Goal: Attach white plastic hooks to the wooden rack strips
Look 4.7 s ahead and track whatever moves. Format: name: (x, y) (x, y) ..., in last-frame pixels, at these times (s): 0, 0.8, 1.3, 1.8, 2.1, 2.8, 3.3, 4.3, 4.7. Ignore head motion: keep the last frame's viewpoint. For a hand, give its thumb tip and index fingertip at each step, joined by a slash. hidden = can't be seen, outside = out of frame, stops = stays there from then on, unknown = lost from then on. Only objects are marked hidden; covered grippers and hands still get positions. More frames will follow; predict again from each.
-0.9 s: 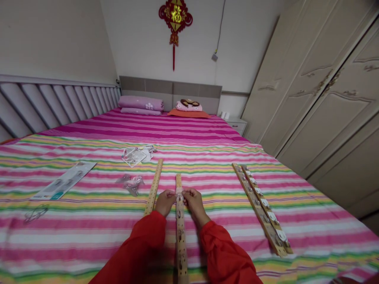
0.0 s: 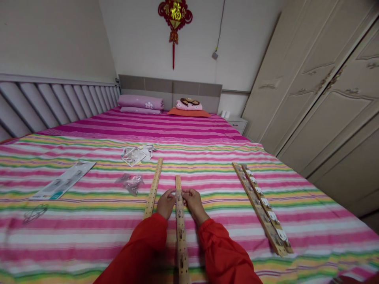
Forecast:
clear adhesive hook: hidden hidden hidden (125, 185) (128, 189) (139, 197) (155, 193) (171, 197) (174, 193)
left hand: (177, 197)/(177, 191) (179, 199)/(180, 192) (132, 185)/(129, 186) (123, 189)/(124, 182) (126, 189)/(125, 184) (133, 194)/(132, 187) (125, 192)/(123, 188) (171, 200)/(168, 196) (172, 190)/(169, 188)
right hand: (181, 192)/(182, 192) (182, 200)/(181, 191) (183, 195)/(182, 191) (183, 195)/(182, 191) (184, 190)/(184, 190) (150, 195)/(145, 201) (156, 192)/(159, 191) (177, 196)/(175, 191) (177, 191)/(178, 193)

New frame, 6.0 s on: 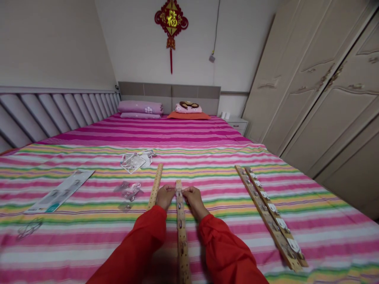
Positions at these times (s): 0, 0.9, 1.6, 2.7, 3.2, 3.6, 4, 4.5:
wooden strip with clear hooks: (182, 230) (182, 230) (182, 230) (182, 230) (182, 230) (182, 242) (187, 241) (191, 239)
left hand: (178, 189)/(175, 188) (179, 192)/(181, 188) (161, 196)/(161, 191) (178, 239)/(178, 226) (171, 241)/(174, 230) (167, 227)/(172, 215) (167, 229)/(172, 218) (172, 220)/(170, 206)
right hand: (182, 190)/(184, 193) (182, 192)/(177, 188) (186, 190)/(185, 191) (189, 216)/(189, 213) outside outside outside outside

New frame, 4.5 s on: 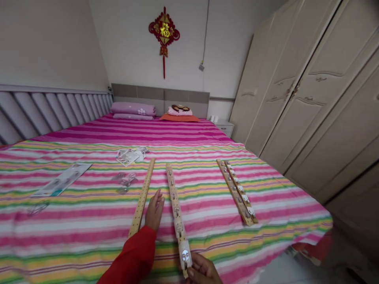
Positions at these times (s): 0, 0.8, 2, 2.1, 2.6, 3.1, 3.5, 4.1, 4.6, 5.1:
wooden strip with clear hooks: (177, 215) (178, 220) (224, 189) (223, 190) (226, 192) stops
perforated wooden strip: (143, 196) (143, 196) (143, 196) (143, 196) (143, 196) (144, 189) (144, 192) (164, 189) (167, 194) (166, 189)
left hand: (162, 198)/(160, 189) (175, 199)/(168, 187) (171, 204)/(171, 200) (171, 203)/(171, 200) (171, 203)/(171, 200) (148, 212)/(144, 204) (143, 220)/(137, 210) (167, 215)/(159, 204) (165, 236)/(167, 208) (159, 220)/(161, 204)
right hand: (187, 270)/(182, 262) (194, 279)/(187, 272) (233, 216)/(228, 215) (233, 216)/(229, 214) (237, 222)/(237, 220) (217, 233)/(216, 232) (177, 237)/(178, 241) (176, 240)/(176, 245) (174, 236)/(177, 224) (174, 216)/(173, 212)

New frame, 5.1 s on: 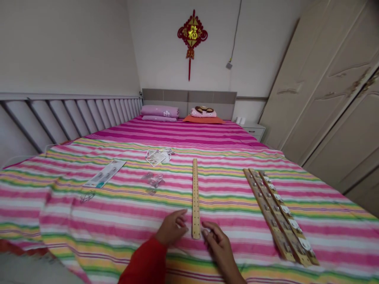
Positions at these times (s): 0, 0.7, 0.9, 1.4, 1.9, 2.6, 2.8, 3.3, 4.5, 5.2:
clear adhesive hook: (152, 191) (151, 190) (150, 196) (188, 218) (203, 246) (204, 247) (204, 241) (199, 225) (197, 221) (197, 222)
left hand: (187, 229)/(188, 210) (153, 191)/(154, 190) (153, 193)/(152, 190) (187, 215)/(185, 211) (205, 256)/(211, 267) (206, 267)/(218, 280) (204, 246)/(208, 244) (198, 224)/(193, 226) (195, 219)/(192, 223) (195, 221)/(190, 221)
right hand: (205, 230)/(202, 223) (206, 231)/(203, 229) (206, 230)/(204, 229) (198, 235)/(199, 231) (205, 232)/(204, 240) (199, 253)/(200, 254) (204, 237)/(206, 240) (203, 219)/(201, 218) (199, 212)/(200, 212) (198, 214)/(201, 212)

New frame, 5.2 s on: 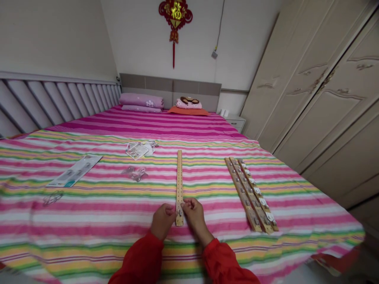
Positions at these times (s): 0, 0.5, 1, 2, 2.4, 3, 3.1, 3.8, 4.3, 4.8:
clear adhesive hook: hidden hidden hidden (142, 173) (150, 190) (160, 196) (162, 197) (163, 195) (165, 197) (173, 196)
clear adhesive hook: hidden hidden hidden (140, 171) (150, 183) (160, 186) (161, 186) (161, 187) (155, 187) hidden
left hand: (178, 210)/(173, 211) (182, 202)/(172, 209) unknown
right hand: (181, 203)/(184, 201) (184, 199)/(185, 205) (182, 211)/(186, 214) (187, 209)/(187, 215) (187, 209)/(187, 216) (178, 200)/(181, 205) (170, 198)/(175, 200) (157, 194)/(164, 198) (164, 196)/(167, 202) (173, 193)/(176, 203)

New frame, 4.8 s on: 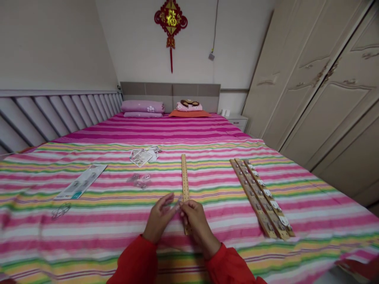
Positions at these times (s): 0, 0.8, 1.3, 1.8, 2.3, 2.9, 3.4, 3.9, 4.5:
clear adhesive hook: (179, 204) (188, 201) stops
clear adhesive hook: hidden hidden hidden (162, 203) (162, 203) (162, 203) (162, 203) (161, 203) (170, 200)
left hand: (175, 205)/(172, 195) (186, 196)/(184, 194) (186, 197)/(184, 195) (185, 198)/(183, 196) (185, 198)/(182, 198) (188, 195)/(181, 198) (178, 196)/(178, 197) (160, 201)/(161, 200) (170, 203)/(169, 199)
right hand: (179, 201)/(183, 211) (189, 202)/(191, 202) (189, 201)/(191, 201) (190, 201)/(192, 202) (189, 201)/(192, 201) (190, 206)/(192, 199) (193, 203)/(192, 199) (195, 203)/(194, 199) (195, 199)/(194, 201)

